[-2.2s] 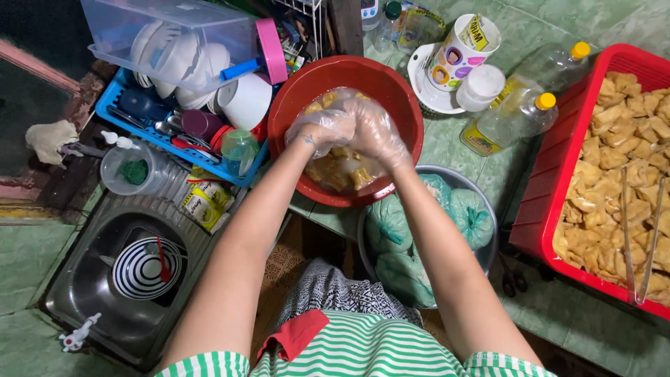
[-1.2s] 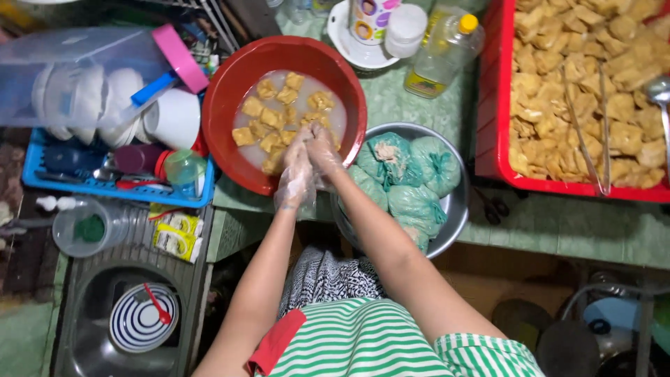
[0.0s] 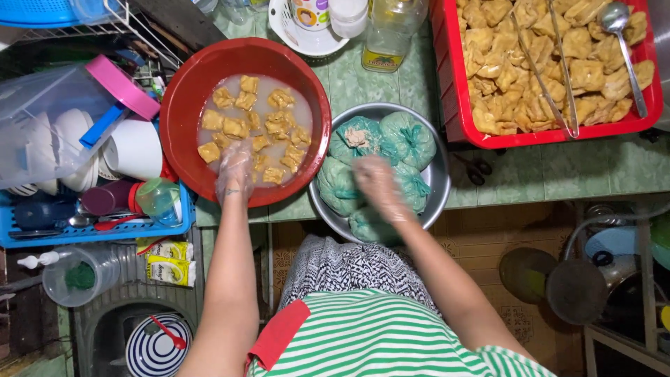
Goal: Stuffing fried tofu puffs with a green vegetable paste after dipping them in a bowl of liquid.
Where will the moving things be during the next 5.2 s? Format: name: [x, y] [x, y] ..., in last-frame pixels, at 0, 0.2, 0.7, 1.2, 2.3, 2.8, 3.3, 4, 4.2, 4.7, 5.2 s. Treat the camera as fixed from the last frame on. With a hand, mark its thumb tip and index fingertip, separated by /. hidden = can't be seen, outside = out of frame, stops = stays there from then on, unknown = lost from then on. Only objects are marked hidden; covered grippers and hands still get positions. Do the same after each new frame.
black-handled scissors: [474, 167] [474, 167] [474, 167] [474, 167] [475, 176] [490, 188] [443, 190] [430, 182] [423, 176] [477, 182] [485, 172]
left hand: [249, 140]/[251, 150] [268, 146]/[266, 144] [397, 174]/[400, 164] [419, 185]/[417, 176] [418, 167]/[410, 160] [414, 167]/[406, 165] [417, 171]/[413, 170] [415, 160]/[410, 157] [400, 151]/[386, 143] [402, 150]/[379, 151] [390, 167]/[388, 167]
right hand: [353, 173]/[347, 168] [411, 185]/[411, 178] [407, 185]/[408, 176] [424, 177]/[422, 177] [481, 189]/[485, 182] [487, 196]/[490, 187] [441, 203]/[449, 185] [425, 194]/[434, 186] [423, 187]/[424, 176] [478, 188]/[480, 185] [426, 170]/[421, 159]

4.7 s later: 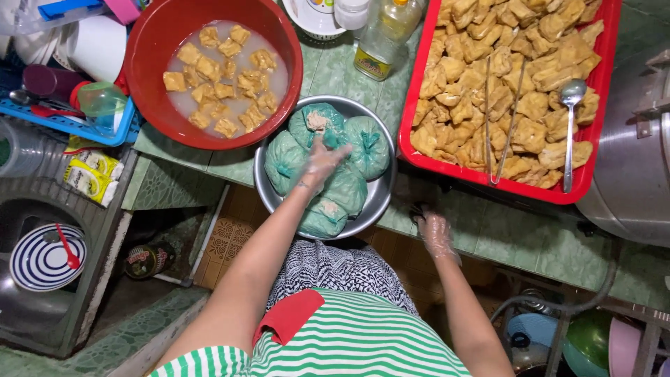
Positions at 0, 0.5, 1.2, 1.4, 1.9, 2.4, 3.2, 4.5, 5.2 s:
black-handled scissors: [417, 213] [416, 197] stops
green plastic bag of paste: [344, 190] [345, 187] [326, 182] [324, 180] [325, 176] [328, 172] [324, 168] [331, 169] [322, 159]
left hand: [350, 148]/[331, 143] [337, 162]/[337, 164] [285, 159]/[280, 162] [298, 176]/[298, 177] [297, 151]/[301, 155] [319, 135]/[310, 138] [299, 165]/[290, 155] [330, 177]/[301, 163] [332, 159]/[309, 149]
right hand: [417, 220]/[422, 218] [364, 175]/[365, 165] [342, 151]/[346, 149] [345, 146]/[343, 144] [343, 149]/[347, 158] [339, 128]/[340, 127] [344, 162]/[352, 145] [347, 172]/[353, 161] [323, 172]/[329, 157]

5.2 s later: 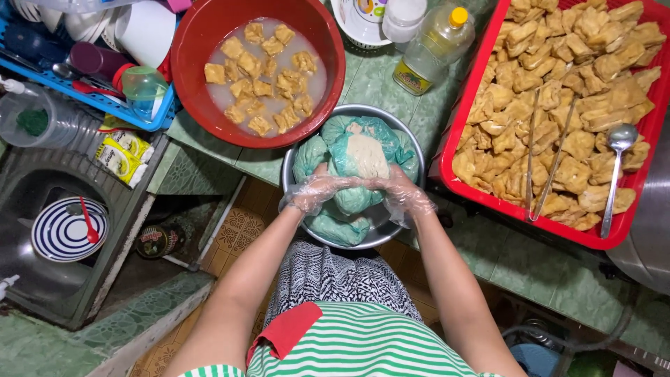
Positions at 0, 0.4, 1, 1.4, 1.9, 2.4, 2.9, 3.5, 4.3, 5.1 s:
green plastic bag of paste: [359, 171] [357, 172] [344, 182] [345, 181] [353, 159] [353, 156] [315, 161] [308, 173] [353, 193] [381, 213]
large lump of pale paste: hidden hidden hidden hidden [369, 173] [389, 175] [393, 162] [367, 136] stops
left hand: [369, 172]/[344, 157] [361, 181]/[338, 164] [362, 174]/[346, 162] [365, 131]/[349, 142] [343, 128]/[346, 121] [341, 107]/[348, 118] [286, 122]/[309, 128] [278, 138]/[306, 139] [348, 155]/[364, 170] [392, 197]/[388, 190]
right hand: [357, 183]/[364, 168] [357, 178]/[362, 160] [346, 168]/[345, 141] [358, 169]/[364, 140] [371, 123]/[370, 137] [405, 139]/[389, 134] [385, 126]/[398, 118] [354, 137]/[359, 110] [386, 174]/[387, 162] [397, 205]/[401, 201]

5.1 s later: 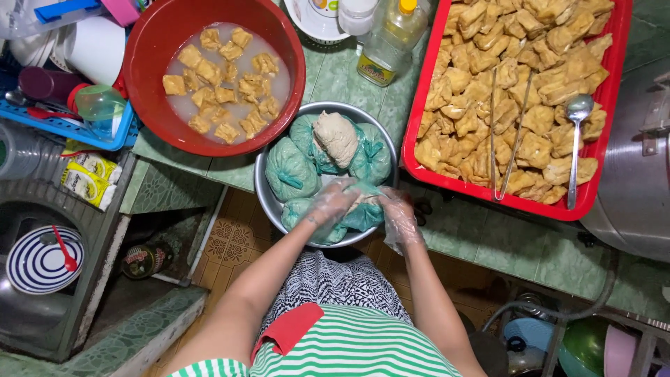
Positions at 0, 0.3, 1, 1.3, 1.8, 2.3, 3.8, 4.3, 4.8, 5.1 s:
green plastic bag of paste: [361, 206] [365, 211] [363, 204] [338, 192] stops
left hand: [364, 190]/[361, 183] [375, 205]/[380, 198] [363, 213]/[359, 194] [313, 178]/[318, 169] [212, 111]/[213, 99] [272, 101]/[278, 89] [221, 56]/[226, 77] [198, 30]/[201, 47] [209, 60]/[208, 53] [194, 67]/[201, 69]
right hand: [373, 198]/[377, 193] [379, 199]/[379, 193] [379, 178]/[381, 172] [344, 124]/[343, 118] [314, 131]/[333, 108] [336, 130]/[340, 130] [342, 156]/[349, 150] [352, 146]/[358, 137] [345, 132]/[347, 121] [344, 130]/[345, 117]

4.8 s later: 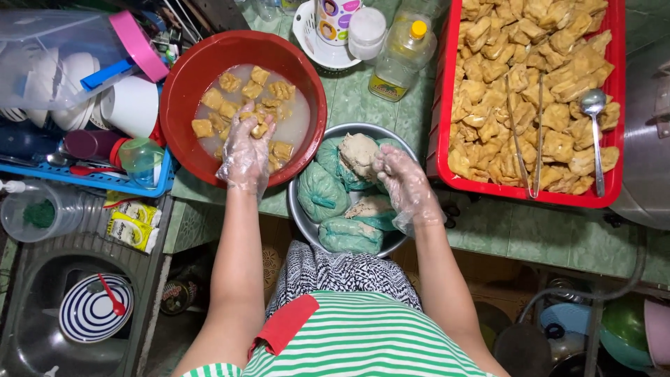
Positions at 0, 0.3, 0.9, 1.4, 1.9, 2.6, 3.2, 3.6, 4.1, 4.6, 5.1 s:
fried tofu puff: [258, 125] [249, 131] [262, 144] [341, 150] [349, 150] hidden hidden [323, 176] [302, 161] [288, 151] [289, 143]
left hand: [253, 113]/[248, 104] [238, 120]/[240, 119] [264, 115]/[258, 119] [360, 147]/[357, 140] [365, 151]/[362, 147] [324, 172]/[320, 174] [312, 196]/[309, 188] [321, 183]/[324, 162] [310, 159]/[308, 147] [291, 143]/[293, 137] [282, 132]/[291, 132]
right hand: [385, 160]/[384, 149] [382, 158]/[379, 145] [376, 149]/[371, 141] [362, 152]/[368, 134] [362, 157]/[370, 138] [381, 157]/[384, 146] [382, 155]/[385, 148] [383, 153]/[385, 151] [366, 146]/[369, 145] [357, 150]/[363, 146] [372, 149]/[371, 148]

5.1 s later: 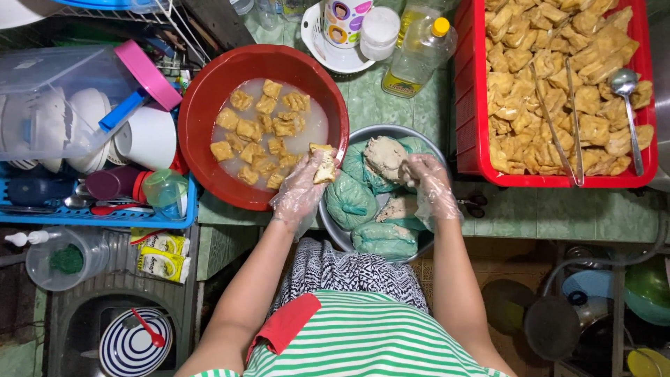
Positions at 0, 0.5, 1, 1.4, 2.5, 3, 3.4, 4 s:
fried tofu puff: [323, 163] [367, 160] [370, 146] [371, 153] [423, 144] [484, 149] [551, 163] [610, 175]
left hand: [317, 154]/[323, 151] [363, 153]/[364, 139] [374, 155]/[370, 135] [364, 151]/[373, 141] [406, 134]/[419, 123] [500, 157]/[487, 123] [573, 185]/[570, 138] [636, 197]/[637, 151]
right hand: [409, 159]/[406, 158] [408, 163]/[414, 149] [377, 170]/[372, 163] [373, 172]/[385, 156] [421, 164]/[442, 142] [499, 163]/[504, 138] [546, 159]/[549, 125] [595, 166]/[593, 140]

